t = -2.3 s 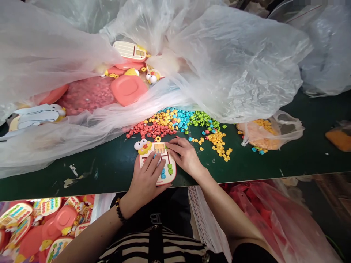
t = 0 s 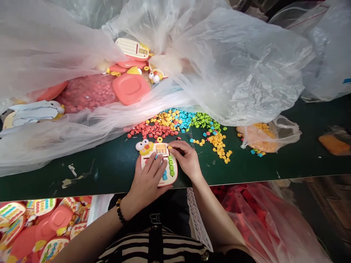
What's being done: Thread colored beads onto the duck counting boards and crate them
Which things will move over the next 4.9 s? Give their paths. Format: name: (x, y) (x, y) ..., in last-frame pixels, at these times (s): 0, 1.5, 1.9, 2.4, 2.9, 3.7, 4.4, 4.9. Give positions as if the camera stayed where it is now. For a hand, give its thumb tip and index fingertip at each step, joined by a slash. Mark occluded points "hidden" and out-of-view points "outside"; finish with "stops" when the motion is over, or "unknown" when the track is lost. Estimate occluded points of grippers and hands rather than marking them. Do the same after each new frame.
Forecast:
duck counting board: (161, 164) (106, 193) (40, 238) hidden hidden hidden hidden hidden
duck counting board: (52, 93) (52, 93) (52, 93) (60, 84) (68, 73) (147, 165) (155, 168) (162, 183)
left hand: (170, 182)/(167, 161) (126, 203)/(110, 201) (52, 229)/(22, 231) (76, 89)/(72, 85) (71, 84)/(61, 67) (128, 212)/(129, 190) (152, 205)/(166, 178) (152, 218)/(172, 196)
right hand: (171, 147)/(168, 147) (180, 153)/(177, 148) (182, 161)/(178, 158) (184, 162)/(180, 160) (185, 160)/(180, 158) (166, 147)/(158, 147) (184, 144)/(182, 143) (194, 154)/(193, 151)

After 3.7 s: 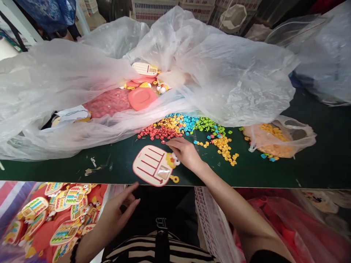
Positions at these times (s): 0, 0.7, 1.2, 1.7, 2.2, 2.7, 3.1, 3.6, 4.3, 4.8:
duck counting board: (154, 165) (161, 168) (168, 182) (168, 171) (169, 170) (169, 170) (169, 170) (166, 169) stops
red bead: hidden hidden (195, 151) (176, 150) (177, 152) hidden hidden hidden hidden hidden
red bead: hidden hidden hidden hidden hidden hidden hidden hidden (180, 133) (174, 150)
left hand: (136, 200)/(137, 180) (156, 197)/(170, 173) (156, 208)/(175, 189) (181, 190)/(174, 162) (180, 187)/(172, 164) (174, 189)/(168, 160) (171, 189)/(163, 164) (167, 188)/(166, 171) (169, 188)/(162, 161) (171, 189)/(163, 158)
right hand: (170, 145)/(163, 146) (187, 143)/(185, 142) (196, 153)/(196, 151) (178, 151)/(174, 152) (180, 157)/(175, 158) (180, 138)/(177, 138) (177, 149)/(174, 148) (176, 171)/(172, 157) (181, 134)/(178, 134) (175, 148)/(176, 152)

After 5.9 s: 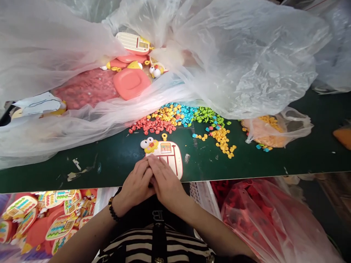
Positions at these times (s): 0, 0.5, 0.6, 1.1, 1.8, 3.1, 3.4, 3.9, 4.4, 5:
red bead: (164, 158) (155, 170) hidden hidden hidden hidden hidden hidden hidden hidden
red bead: hidden (176, 128) (180, 131) (173, 144) hidden hidden hidden hidden hidden hidden
left hand: (157, 178)/(158, 166) (166, 183)/(158, 160) (165, 183)/(159, 164) (163, 181)/(160, 167) (173, 179)/(168, 155) (164, 179)/(164, 160) (163, 181)/(161, 159) (165, 180)/(161, 156) (171, 181)/(166, 155) (170, 179)/(168, 163)
right hand: (156, 176)/(148, 159) (177, 130)/(174, 126) (179, 134)/(178, 130) (173, 155)/(169, 144) (168, 119)/(159, 117) (174, 150)/(168, 144) (172, 162)/(168, 149) (170, 162)/(162, 151) (194, 139)/(189, 136) (172, 150)/(166, 140)

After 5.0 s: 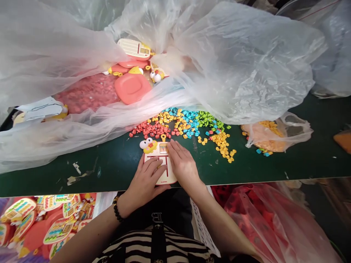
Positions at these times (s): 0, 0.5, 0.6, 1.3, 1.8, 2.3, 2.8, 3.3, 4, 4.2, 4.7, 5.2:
yellow bead: hidden hidden hidden hidden hidden hidden (168, 156) (170, 155) (161, 172) stops
left hand: (169, 183)/(167, 167) (168, 182)/(165, 156) (169, 183)/(166, 160) (172, 185)/(167, 165) (170, 183)/(164, 158) (175, 183)/(167, 154) (169, 183)/(164, 164) (168, 183)/(163, 165) (168, 184)/(164, 166) (168, 183)/(162, 159) stops
right hand: (171, 155)/(165, 144) (177, 158)/(170, 147) (187, 142)/(182, 138) (171, 149)/(166, 146) (173, 155)/(165, 139) (176, 134)/(175, 133) (174, 144)/(170, 145) (174, 142)/(168, 143) (163, 158)/(157, 158) (165, 162)/(160, 164) (172, 166)/(166, 155) (180, 158)/(168, 150)

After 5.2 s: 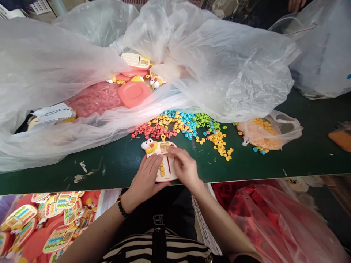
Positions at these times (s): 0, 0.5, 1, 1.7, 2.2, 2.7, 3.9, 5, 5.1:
blue bead: hidden (187, 132) (181, 145) (168, 171) stops
blue bead: hidden hidden hidden hidden (187, 135) hidden hidden (167, 168) (167, 168)
left hand: (170, 180)/(164, 155) (169, 180)/(166, 157) (169, 180)/(169, 161) (172, 184)/(168, 162) (168, 179)/(164, 161) (168, 178)/(165, 161) (175, 176)/(172, 163) (173, 177)/(168, 158) (173, 177)/(169, 158)
right hand: (179, 155)/(168, 147) (188, 134)/(184, 134) (173, 146)/(167, 144) (189, 154)/(181, 153) (189, 136)/(186, 135) (172, 144)/(168, 143) (171, 145)/(166, 140) (174, 144)/(171, 142) (169, 145)/(165, 143)

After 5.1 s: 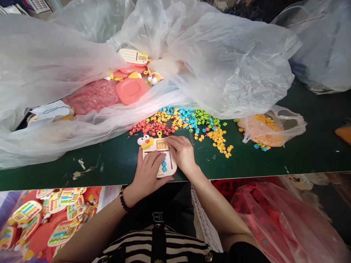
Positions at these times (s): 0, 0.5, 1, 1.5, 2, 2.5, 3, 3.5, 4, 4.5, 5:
green bead: hidden hidden hidden (188, 139) (181, 152) (172, 168) stops
green bead: hidden hidden hidden hidden hidden hidden (167, 141) (172, 161) stops
green bead: hidden hidden hidden hidden hidden hidden hidden (197, 124) (167, 140) (169, 148) (169, 148)
left hand: (171, 174)/(166, 155) (171, 172)/(165, 147) (172, 173)/(167, 157) stops
right hand: (167, 142)/(163, 140) (165, 160)/(157, 149) (194, 125)/(189, 121) (190, 137)/(187, 137) (169, 139)/(164, 140) (186, 131)/(183, 129) (168, 140)/(164, 141) (196, 123)/(193, 122) (166, 139)/(166, 142) (188, 124)/(185, 125) (168, 141)/(165, 142)

